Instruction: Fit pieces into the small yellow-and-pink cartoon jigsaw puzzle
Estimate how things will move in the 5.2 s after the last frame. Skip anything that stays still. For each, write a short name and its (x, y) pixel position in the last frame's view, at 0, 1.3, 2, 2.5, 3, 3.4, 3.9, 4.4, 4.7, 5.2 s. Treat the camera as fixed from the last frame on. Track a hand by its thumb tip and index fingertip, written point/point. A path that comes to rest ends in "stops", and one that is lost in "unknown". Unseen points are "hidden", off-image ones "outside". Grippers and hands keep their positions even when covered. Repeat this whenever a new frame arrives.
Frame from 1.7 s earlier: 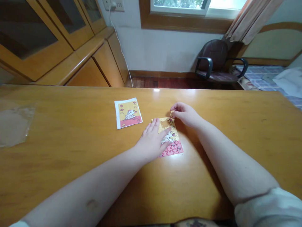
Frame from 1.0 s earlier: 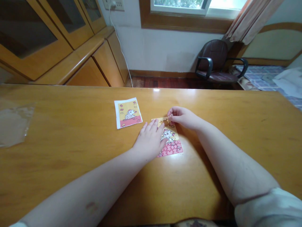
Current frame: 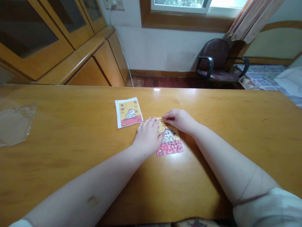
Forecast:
small yellow puzzle piece: hidden hidden hidden hidden hidden (171, 114) (173, 114) (174, 114) (168, 117) (165, 122)
right hand: (166, 121)/(161, 119) (164, 121)/(163, 120) (168, 121)/(167, 122) (168, 121)/(167, 122) (167, 121)/(167, 122) (172, 113)/(172, 115) (176, 113)/(174, 112) (178, 113)/(177, 114) (171, 119)/(170, 120) (170, 123)/(166, 122)

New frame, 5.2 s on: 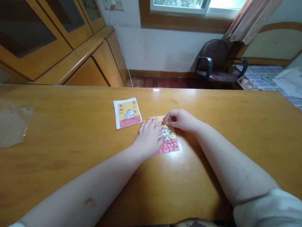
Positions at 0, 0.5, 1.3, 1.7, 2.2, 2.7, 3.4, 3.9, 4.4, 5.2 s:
small yellow puzzle piece: (164, 122) (167, 119) (166, 120) (169, 116) (167, 117) (164, 119) stops
right hand: (169, 124)/(165, 123) (171, 120)/(169, 119) (168, 123)/(168, 122) (171, 115)/(169, 116) (171, 119)/(170, 117) (167, 118)/(163, 119) (167, 120)/(165, 119) (166, 121)/(163, 121) (166, 121)/(164, 122) (168, 121)/(163, 120)

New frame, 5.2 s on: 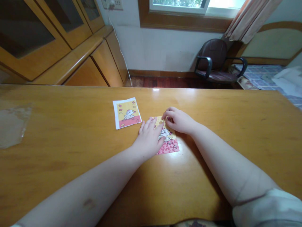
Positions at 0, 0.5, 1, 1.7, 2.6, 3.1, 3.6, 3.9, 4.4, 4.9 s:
small yellow puzzle piece: hidden hidden hidden hidden hidden hidden hidden (171, 115) (168, 115) (160, 120)
right hand: (168, 121)/(163, 119) (167, 121)/(165, 120) (167, 119)/(166, 118) (167, 119)/(164, 119) (167, 120)/(164, 120) (166, 120)/(166, 123) (167, 120)/(166, 124) (172, 114)/(173, 114) (171, 116)/(170, 114) (163, 121)/(160, 121)

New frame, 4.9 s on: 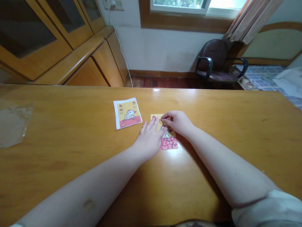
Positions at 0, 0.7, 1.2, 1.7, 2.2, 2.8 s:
left hand: (160, 137)/(167, 128) (161, 137)/(166, 128) (160, 137)/(166, 128) (160, 136)/(166, 128) (161, 135)/(164, 127) (166, 138)/(164, 125)
right hand: (164, 121)/(161, 121) (163, 120)/(160, 120) (163, 121)/(159, 122) (166, 122)/(160, 124) (166, 124)/(160, 126) (169, 116)/(166, 116)

